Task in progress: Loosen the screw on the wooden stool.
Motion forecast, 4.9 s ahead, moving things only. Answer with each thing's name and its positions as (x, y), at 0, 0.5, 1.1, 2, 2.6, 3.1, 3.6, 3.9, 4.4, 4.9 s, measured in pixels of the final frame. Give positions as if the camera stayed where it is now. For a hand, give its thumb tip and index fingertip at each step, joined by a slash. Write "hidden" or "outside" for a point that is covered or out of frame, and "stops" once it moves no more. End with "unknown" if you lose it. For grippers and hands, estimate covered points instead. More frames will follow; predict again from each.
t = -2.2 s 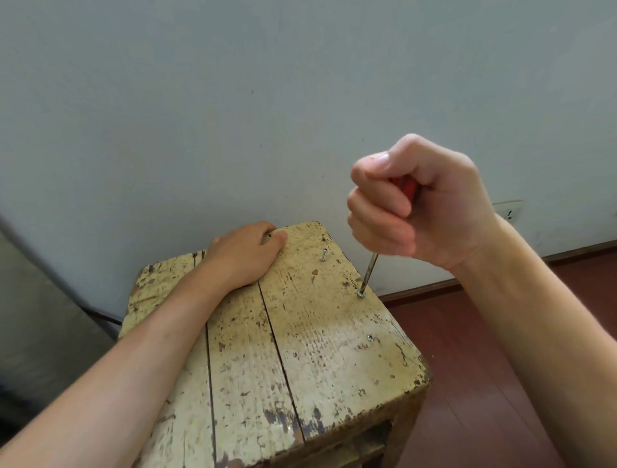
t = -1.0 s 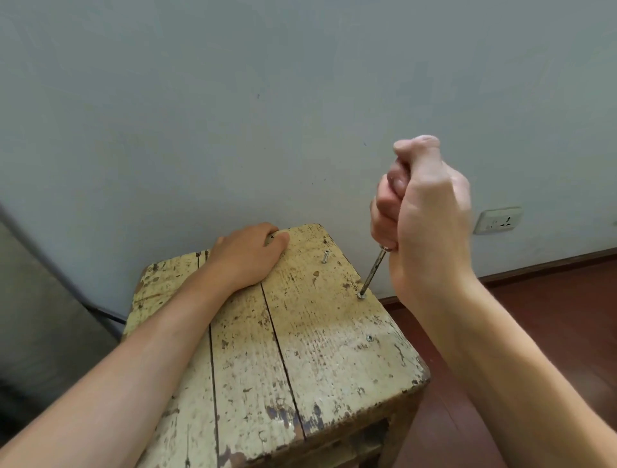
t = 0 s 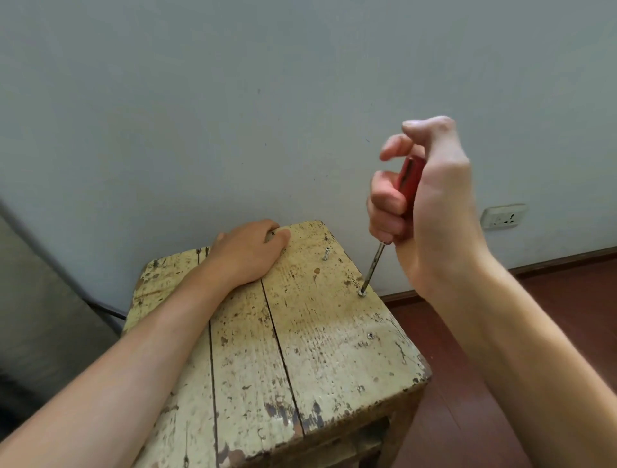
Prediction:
red-handled screwdriver: (391, 224) (367, 236) (382, 230) (373, 233) (377, 227) (378, 225) (379, 234) (390, 229) (376, 237) (397, 229)
right hand: (402, 138)/(386, 167) (323, 180)/(370, 216) (362, 174)/(333, 150) (359, 172)/(352, 195) (366, 150)/(354, 153) (372, 145)/(393, 181) (351, 180)/(329, 208) (384, 157)/(419, 190) (346, 176)/(334, 184) (414, 147)/(424, 187)

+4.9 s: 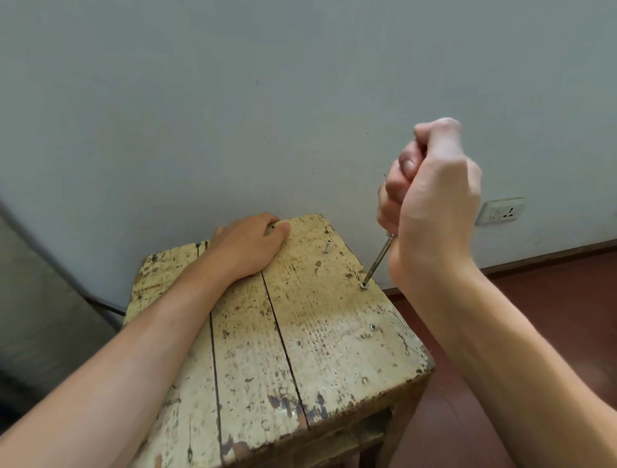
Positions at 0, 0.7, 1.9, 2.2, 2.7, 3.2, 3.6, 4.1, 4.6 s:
red-handled screwdriver: (401, 220) (386, 218) (391, 220) (379, 219) (377, 225) (395, 218) (376, 226) (392, 218) (390, 220)
right hand: (419, 136)/(429, 177) (379, 141)/(403, 177) (370, 155)/(344, 141) (357, 149)/(401, 171) (348, 180)/(307, 157) (398, 145)/(417, 185) (347, 166)/(328, 182) (400, 140)/(399, 172) (376, 151)/(420, 177)

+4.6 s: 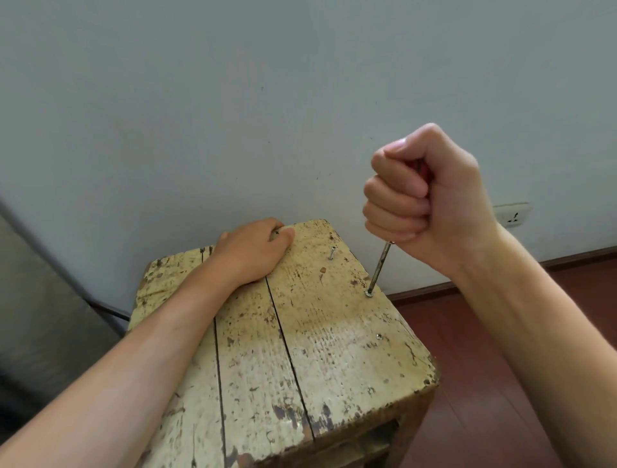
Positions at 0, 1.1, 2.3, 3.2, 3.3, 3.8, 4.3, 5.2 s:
right hand: (381, 158)/(427, 184) (389, 150)/(423, 186) (385, 151)/(388, 179) (380, 157)/(361, 139) (371, 165)/(345, 115) (419, 141)/(395, 129) (371, 160)/(361, 178) (370, 176)/(315, 155)

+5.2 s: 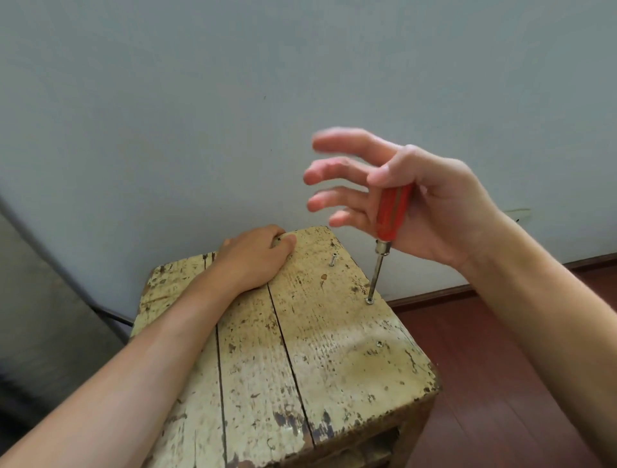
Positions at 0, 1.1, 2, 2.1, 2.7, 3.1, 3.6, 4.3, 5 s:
red-handled screwdriver: (385, 239) (379, 233) (383, 239) (386, 234) (390, 238) (385, 240) (391, 237) (403, 238) (393, 237)
right hand: (369, 187)/(315, 167) (323, 180)/(371, 219) (326, 195)/(392, 225) (343, 180)/(410, 207) (375, 185)/(356, 169) (334, 185)/(374, 216) (365, 172)/(352, 160) (394, 167)/(387, 165) (370, 169)/(418, 198)

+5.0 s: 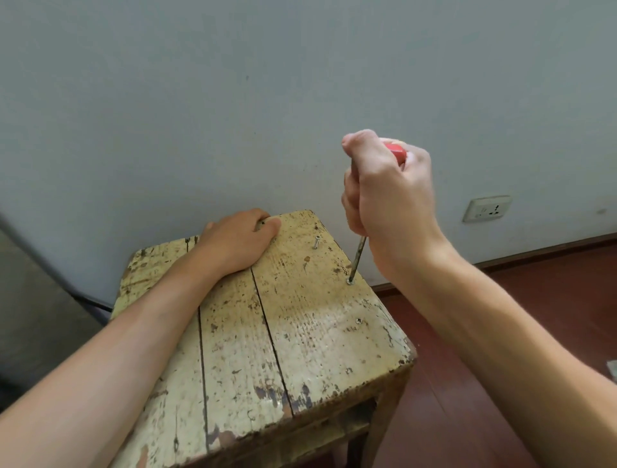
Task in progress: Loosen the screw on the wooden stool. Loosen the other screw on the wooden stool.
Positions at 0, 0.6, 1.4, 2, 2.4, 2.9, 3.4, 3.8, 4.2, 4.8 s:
red-handled screwdriver: (371, 216) (381, 222) (414, 176) (372, 199) (372, 191) (366, 193) (358, 191) (347, 188) (340, 183) (346, 185)
silver screw: (349, 282) (358, 299) (358, 307) stops
silver screw: (316, 242) (316, 242) (316, 242) (313, 261) (308, 262) (308, 262) (307, 261) (305, 260) (304, 257) (314, 257)
left hand: (277, 215)/(272, 220) (286, 221)/(281, 227) (278, 231)/(273, 238) stops
right hand: (350, 148)/(395, 176) (389, 155)/(388, 165) (459, 96)/(416, 121) (416, 149)/(369, 152) (413, 140)/(362, 141) (407, 138)/(356, 142) (397, 132)/(347, 138) (375, 129)/(340, 122) (358, 125)/(344, 116) (357, 144)/(360, 105)

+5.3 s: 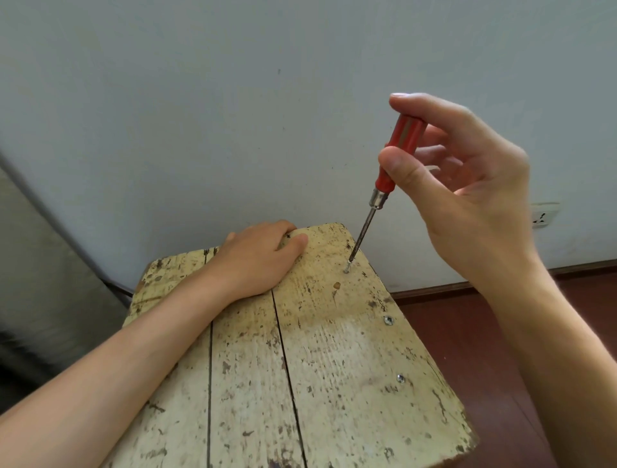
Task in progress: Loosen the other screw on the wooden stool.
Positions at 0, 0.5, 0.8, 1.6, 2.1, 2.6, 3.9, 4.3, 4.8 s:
right hand: (386, 155)/(401, 99) (390, 160)/(401, 102) (406, 161)/(401, 107) (391, 161)/(400, 108) (392, 162)/(395, 102) (397, 169)/(392, 106) (395, 174)/(388, 115) (400, 172)/(400, 109) (408, 172)/(396, 109)

